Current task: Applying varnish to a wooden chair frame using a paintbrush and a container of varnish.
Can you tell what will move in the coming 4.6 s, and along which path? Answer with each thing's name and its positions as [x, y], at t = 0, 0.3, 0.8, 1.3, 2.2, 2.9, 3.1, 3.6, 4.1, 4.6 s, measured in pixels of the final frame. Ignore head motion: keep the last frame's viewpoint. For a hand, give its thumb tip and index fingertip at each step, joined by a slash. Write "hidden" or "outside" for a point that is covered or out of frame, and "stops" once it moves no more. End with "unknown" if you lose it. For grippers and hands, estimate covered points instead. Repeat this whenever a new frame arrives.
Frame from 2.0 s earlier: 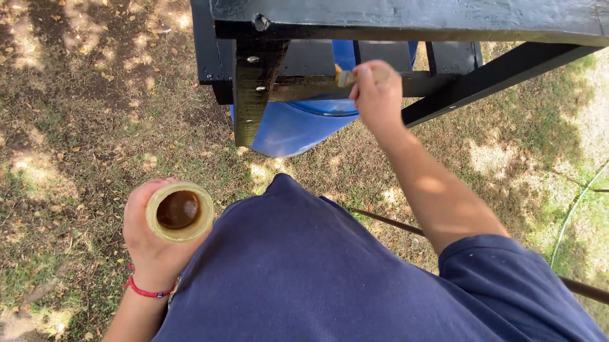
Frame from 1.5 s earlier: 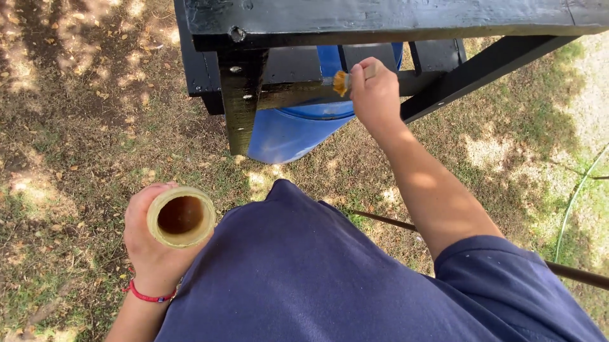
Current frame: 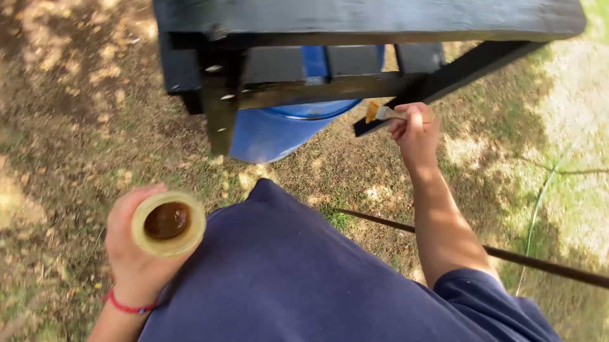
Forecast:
small glass varnish jar: [167, 222] [202, 207] [226, 204] [209, 210] [181, 217] [194, 217] [197, 219] [200, 215] [228, 204] [266, 182]
wooden-handled paintbrush: [393, 114] [423, 77] [410, 72] [407, 74] [402, 79] [398, 69] [394, 62] [390, 76] [403, 137] [396, 239]
left hand: [202, 224]/[161, 196] [234, 219]/[195, 180] [255, 211]/[223, 177] [239, 218]/[204, 183] [218, 223]/[175, 189] [228, 223]/[191, 188] [230, 223]/[193, 189] [234, 221]/[197, 187] [252, 214]/[227, 173] [256, 163]/[246, 145]
right hand: [406, 108]/[394, 114] [435, 78]/[423, 75] [429, 61]/[413, 68] [379, 51]/[390, 68] [398, 74]/[396, 88] [397, 52]/[399, 66] [388, 54]/[393, 68] [396, 62]/[388, 78] [403, 148]/[410, 139] [438, 287]/[429, 244]

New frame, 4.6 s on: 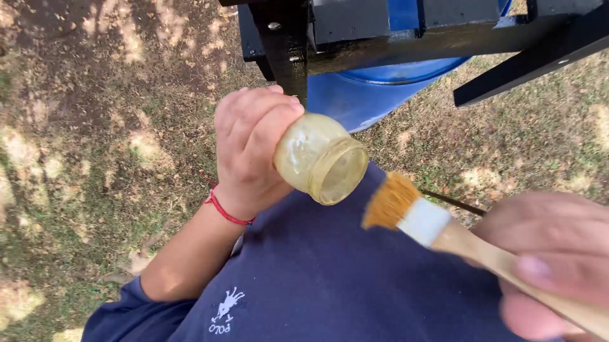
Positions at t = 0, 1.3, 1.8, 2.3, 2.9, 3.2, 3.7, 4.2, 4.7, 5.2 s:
small glass varnish jar: [314, 154] [333, 157] [337, 149] [347, 152] [352, 140] [342, 140] [308, 150] [303, 148] [299, 152] [297, 151]
wooden-handled paintbrush: [466, 243] [384, 185] [403, 162] [392, 173] [437, 148] [502, 105] [552, 68] [527, 63] [543, 56] [554, 56]
left hand: [306, 132]/[296, 112] [328, 134]/[321, 118] [336, 129]/[325, 109] [343, 137]/[337, 113] [362, 144]/[342, 105] [347, 144]/[338, 107] [322, 175]/[309, 126] [318, 173]/[302, 123] [315, 178]/[297, 126] [314, 175]/[296, 128]
right hand: [518, 318]/[516, 261] [373, 204]/[369, 177] [412, 171]/[411, 161] [383, 186]/[400, 175] [491, 131]/[462, 137] [549, 134]/[523, 115] [535, 94]/[548, 78] [512, 95]/[523, 71] [522, 89]/[540, 66] [540, 82]/[550, 63]

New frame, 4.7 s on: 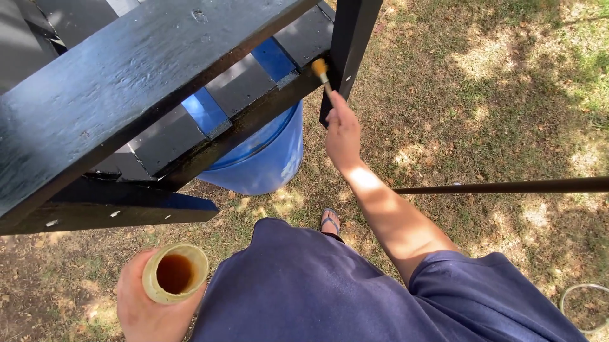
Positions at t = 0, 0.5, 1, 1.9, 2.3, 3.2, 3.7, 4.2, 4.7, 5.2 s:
small glass varnish jar: [175, 273] [172, 274] [166, 277] [156, 287] [150, 289] [157, 293] stops
wooden-handled paintbrush: [327, 86] [329, 86] [326, 83] [327, 81] [330, 74] [322, 65] [311, 73] [324, 87] [270, 129] [336, 84]
left hand: [206, 283]/[160, 254] [202, 283]/[159, 257] [198, 283]/[150, 258] [189, 288]/[144, 270] [185, 294]/[137, 273] [188, 296]/[143, 274] [188, 298]/[143, 277] [185, 291]/[138, 275] [186, 287]/[139, 272] [188, 296]/[139, 277]
right hand: [332, 113]/[332, 93] [333, 107]/[332, 90] [337, 94]/[332, 78] [327, 98]/[329, 81] [332, 96]/[332, 78] [324, 80]/[325, 71] [323, 88]/[312, 76] [324, 108]/[329, 88] [280, 139]/[278, 145] [340, 103]/[342, 90]

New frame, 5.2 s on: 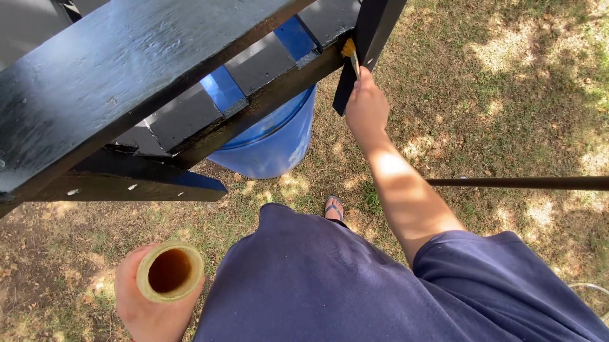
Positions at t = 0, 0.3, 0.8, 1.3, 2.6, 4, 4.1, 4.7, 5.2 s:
small glass varnish jar: [169, 271] [164, 276] [171, 267] [173, 268] [271, 211] [284, 207] [281, 211] [292, 194] [247, 214]
wooden-handled paintbrush: [356, 66] [320, 85] [354, 71] [344, 78] [407, 56] [386, 77] [388, 81] [385, 118] [348, 100]
left hand: [202, 272]/[155, 250] [200, 268]/[150, 255] [207, 261]/[158, 245] [209, 260]/[158, 244] [297, 218]/[262, 181] [305, 206]/[273, 183] [305, 209]/[271, 185] [317, 197]/[281, 167] [272, 217]/[244, 189]
right hand: [359, 87]/[362, 73] [329, 109]/[325, 92] [359, 82]/[353, 85] [348, 88]/[334, 90] [386, 52]/[376, 70] [372, 71]/[356, 84] [376, 76]/[362, 87] [394, 122]/[384, 137] [343, 107]/[352, 122]

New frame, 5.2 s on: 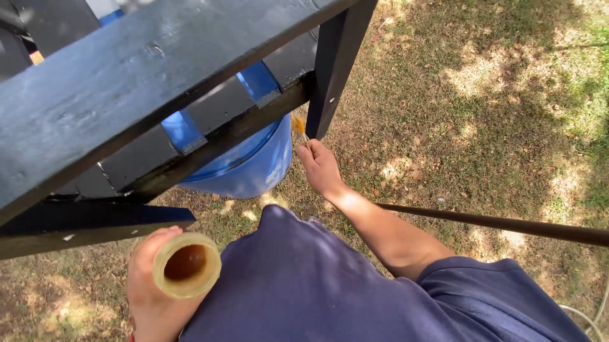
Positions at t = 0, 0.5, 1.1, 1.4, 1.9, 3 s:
small glass varnish jar: [186, 264] [168, 277] [162, 276] [159, 273] [161, 274] [118, 285]
wooden-handled paintbrush: [305, 139] [310, 112] [290, 121] [307, 105] [305, 145] [368, 318]
left hand: [215, 266]/[185, 238] [198, 280]/[162, 248] [190, 278]/[155, 245] [185, 275]/[152, 245] [184, 273]/[151, 247] [123, 265]/[84, 252]
right hand: [300, 146]/[309, 161] [312, 124]/[304, 122] [287, 132]/[284, 137] [307, 118]/[300, 127] [288, 167]/[303, 191] [344, 278]/[347, 281]

